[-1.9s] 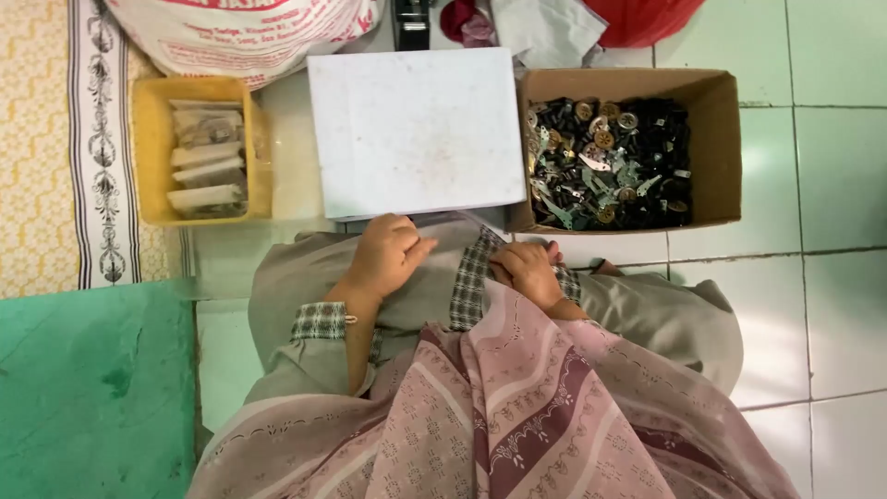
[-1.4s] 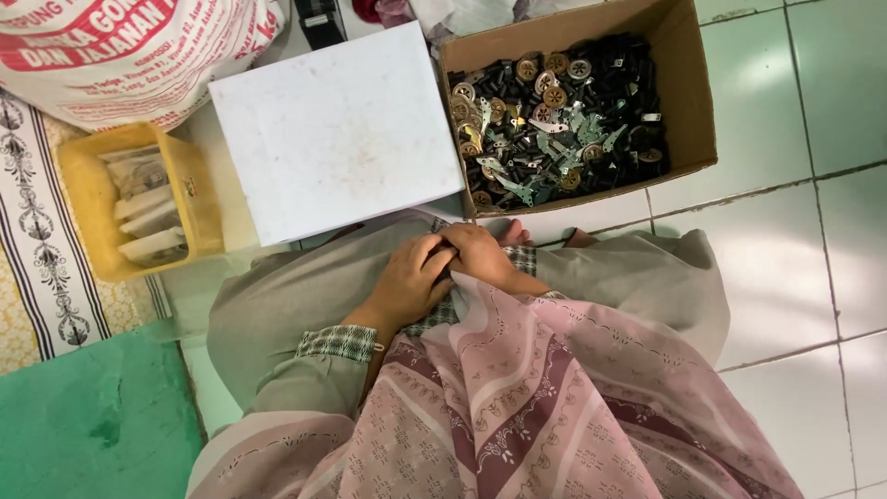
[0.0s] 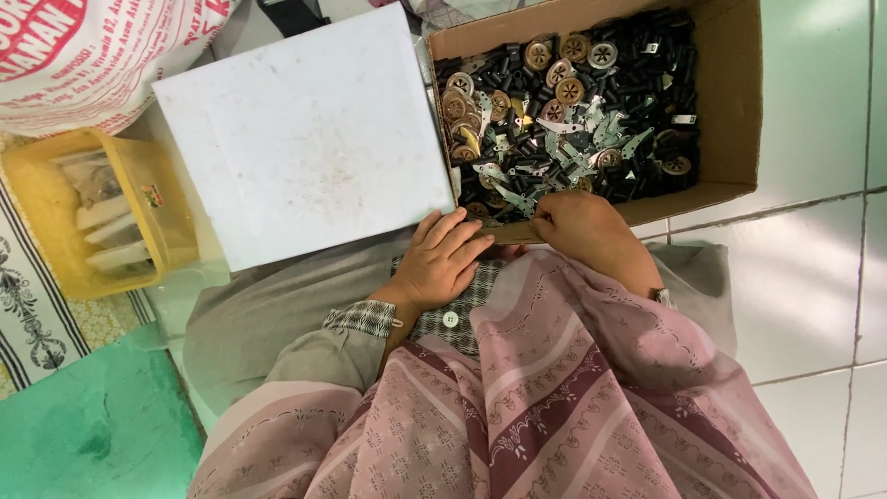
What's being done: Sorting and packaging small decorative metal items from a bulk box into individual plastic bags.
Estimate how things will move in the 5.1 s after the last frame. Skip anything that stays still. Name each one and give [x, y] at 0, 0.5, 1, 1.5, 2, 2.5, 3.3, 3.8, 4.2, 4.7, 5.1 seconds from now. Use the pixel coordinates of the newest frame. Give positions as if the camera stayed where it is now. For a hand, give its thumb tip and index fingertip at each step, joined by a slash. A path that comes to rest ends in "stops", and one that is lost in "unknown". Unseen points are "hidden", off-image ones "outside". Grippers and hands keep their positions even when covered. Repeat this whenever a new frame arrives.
small grey-green metal ornament: [516, 200] [517, 201] [508, 202] [509, 201] [506, 186] [500, 181] [514, 185] [525, 192] [514, 192] [525, 198] hidden
left hand: [479, 260]/[494, 236] [451, 196]/[462, 176] [415, 73]/[377, 17] [466, 150]/[457, 99] [485, 263]/[496, 221] [486, 265]/[500, 226] [492, 261]/[505, 222] [504, 210]/[509, 189] [509, 188]/[513, 179] [498, 187]/[497, 184] [504, 200]/[501, 201]
right hand: [537, 217]/[542, 219] [540, 213]/[531, 203] [529, 215]/[519, 201] [557, 192]/[545, 190] [530, 183]/[523, 183] [526, 194]/[515, 195] [534, 187]/[540, 178] [544, 182]/[546, 171] [525, 200]/[519, 194] [590, 161]/[581, 149] [532, 202]/[521, 206]

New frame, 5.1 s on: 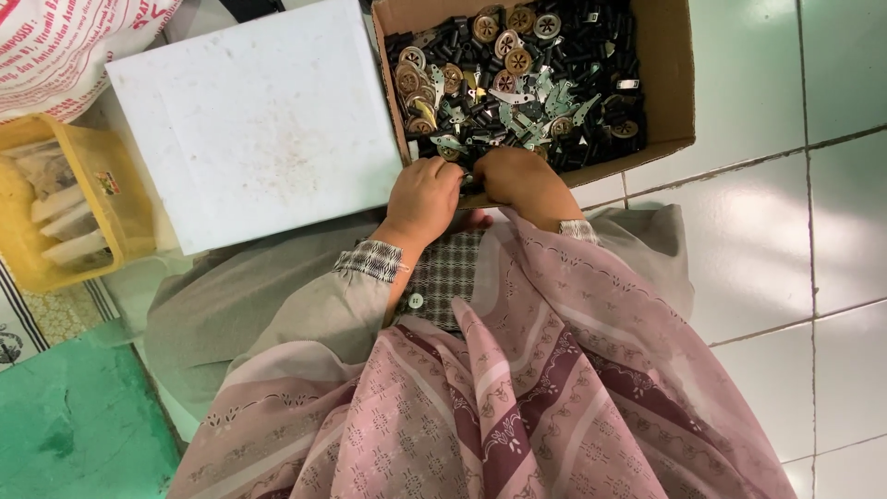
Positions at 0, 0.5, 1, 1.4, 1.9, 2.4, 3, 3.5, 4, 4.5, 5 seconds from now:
round bronze metal medallion: [517, 61] [517, 61] [517, 61] [517, 61] [517, 61] [517, 61] [517, 61] [517, 61] [543, 79] [528, 89] [308, 212]
left hand: [458, 175]/[455, 177] [463, 179]/[457, 179] [468, 182]/[465, 178] [485, 185]/[473, 186] [475, 189]/[476, 171] [374, 126]/[382, 116] outside [375, 21]/[383, 38] [458, 5]/outside [493, 159]/[501, 132] [321, 220]/[309, 196]
right hand: [489, 179]/[479, 185] [488, 182]/[482, 181] [483, 180]/[478, 174] [497, 171]/[502, 170] [474, 124]/[477, 96] outside outside outside [575, 89]/[544, 69] [534, 89]/[525, 88] [339, 185]/[330, 175]

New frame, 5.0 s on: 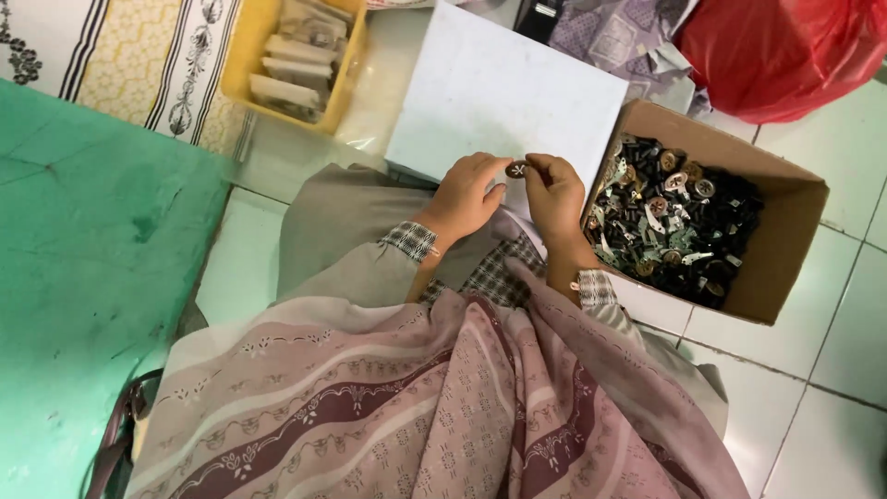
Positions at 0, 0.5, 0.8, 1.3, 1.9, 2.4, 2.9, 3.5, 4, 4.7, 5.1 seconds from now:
round bronze metal medallion: [517, 169] [504, 149] [494, 134] stops
round gold metal medallion: hidden hidden hidden [655, 184] [633, 178] [494, 133] [496, 131] [490, 129] stops
round gold metal medallion: hidden hidden hidden hidden hidden hidden hidden [584, 173] [615, 181] [541, 156] [492, 124]
left hand: [500, 182]/[514, 160] [490, 169]/[498, 149] [557, 206]/[571, 196] [620, 198]/[622, 201] [623, 177]/[636, 168] [478, 135]/[486, 131] [472, 128]/[489, 123] [533, 154]/[541, 148] [606, 183]/[626, 174] [535, 153]/[544, 137] [471, 134]/[482, 118]
right hand: [527, 169]/[528, 158] [517, 144]/[517, 134] [631, 178]/[636, 170] [656, 190]/[677, 172] [649, 181]/[649, 177] [492, 137]/[492, 137] [611, 144]/[611, 136] [574, 187]/[580, 189] [611, 191]/[610, 182] [546, 155]/[551, 148] [506, 118]/[509, 113]

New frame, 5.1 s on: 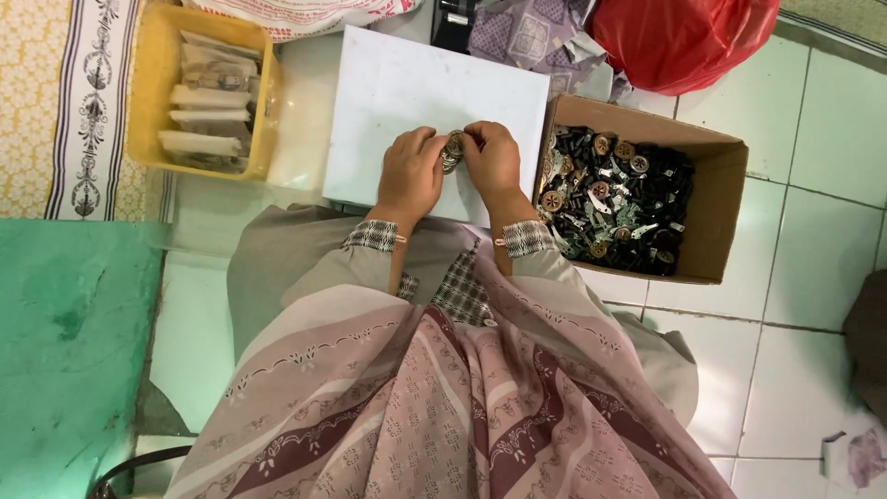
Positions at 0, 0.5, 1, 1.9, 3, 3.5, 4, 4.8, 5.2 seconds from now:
round copper metal medallion: hidden hidden [535, 142] [569, 156] [467, 136] [452, 125] stops
round brass metal medallion: hidden hidden hidden hidden hidden hidden [588, 168] [441, 165] [435, 167]
left hand: [437, 158]/[444, 141] [449, 166]/[446, 143] [530, 172]/[537, 162] [566, 145]/[570, 154] [464, 121]/[468, 113] [544, 192]/[545, 191] [580, 172]/[576, 178] [433, 172]/[432, 163] [520, 193]/[528, 188]
right hand: [467, 135]/[469, 130] [498, 125]/[497, 123] [542, 147]/[548, 139] [581, 155]/[585, 150] [489, 126]/[488, 122] [554, 195]/[557, 193] [589, 180]/[586, 174] [446, 165]/[452, 162] [554, 178]/[552, 174]

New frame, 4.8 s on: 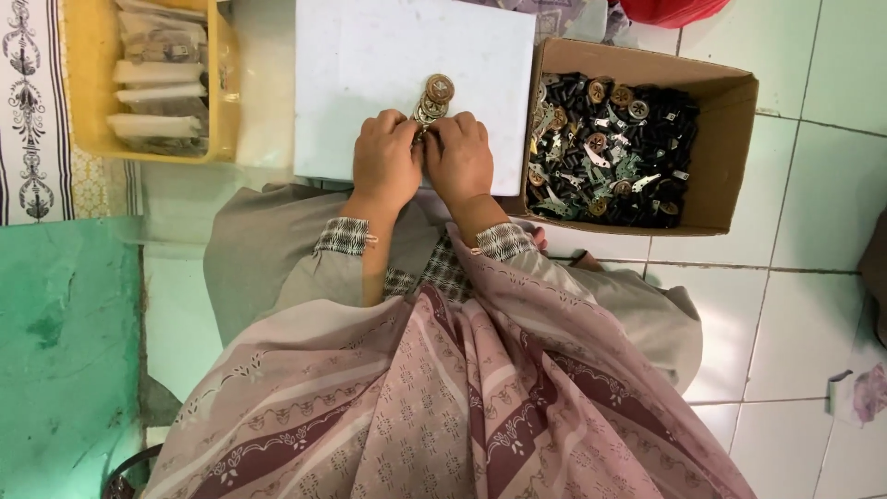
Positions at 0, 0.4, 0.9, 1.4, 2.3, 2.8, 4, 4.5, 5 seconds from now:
round dark bronze metal medallion: hidden hidden [575, 148] [552, 137] [433, 144] [421, 140] stops
round silver metal medallion: hidden hidden hidden hidden hidden hidden [466, 122] [434, 112] [433, 116]
left hand: [415, 144]/[413, 133] [515, 160]/[523, 152] [554, 159]/[563, 149] [553, 147]/[571, 129] [424, 145]/[427, 134] [561, 96]/[561, 99] [450, 131]/[461, 114] [414, 136]/[413, 122] [453, 133]/[462, 118]
right hand: [429, 134]/[435, 129] [552, 138]/[549, 133] [588, 154]/[594, 140] [568, 134]/[568, 125] [450, 128]/[454, 117] [547, 106]/[549, 103] [474, 124]/[480, 112] [442, 112]/[446, 99] [523, 94]/[525, 87]

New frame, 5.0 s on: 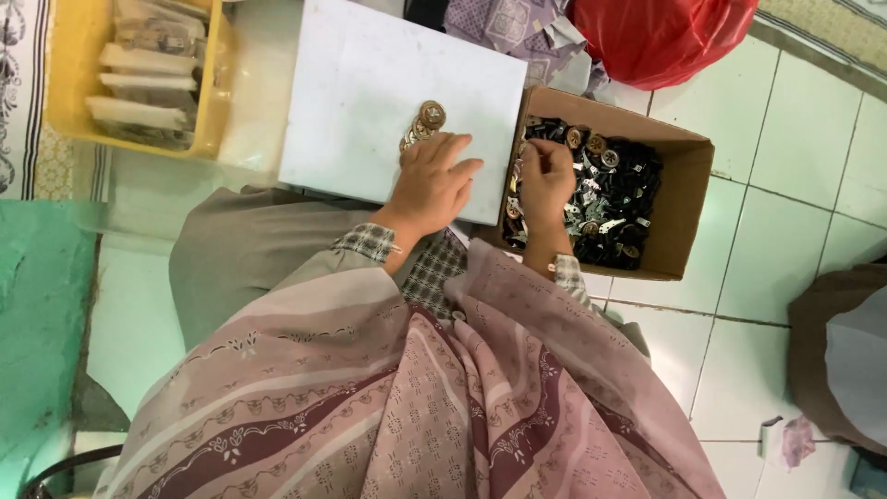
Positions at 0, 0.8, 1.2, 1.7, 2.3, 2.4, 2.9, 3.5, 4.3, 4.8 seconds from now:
round pale gold metal medallion: hidden [536, 165] [561, 176] [562, 204] [517, 169] [481, 156] [437, 133] [452, 135] stops
round shiny metal medallion: hidden hidden hidden hidden hidden hidden hidden [545, 148] [555, 169] [544, 151]
left hand: [467, 177]/[477, 165] [512, 193]/[514, 188] [547, 172]/[552, 170] [553, 205]/[562, 189] [507, 180]/[513, 161] [472, 157]/[478, 144] [416, 139]/[424, 139] [536, 173]/[544, 174] [564, 164]/[546, 171] [525, 184]/[547, 167]
right hand: [533, 148]/[536, 142] [539, 174]/[546, 168] [558, 176]/[558, 174] [574, 207]/[574, 203] [526, 177]/[529, 171] [491, 154]/[492, 149] [449, 128]/[453, 120] [550, 141]/[550, 135] [550, 176]/[559, 175] [552, 149]/[558, 145]

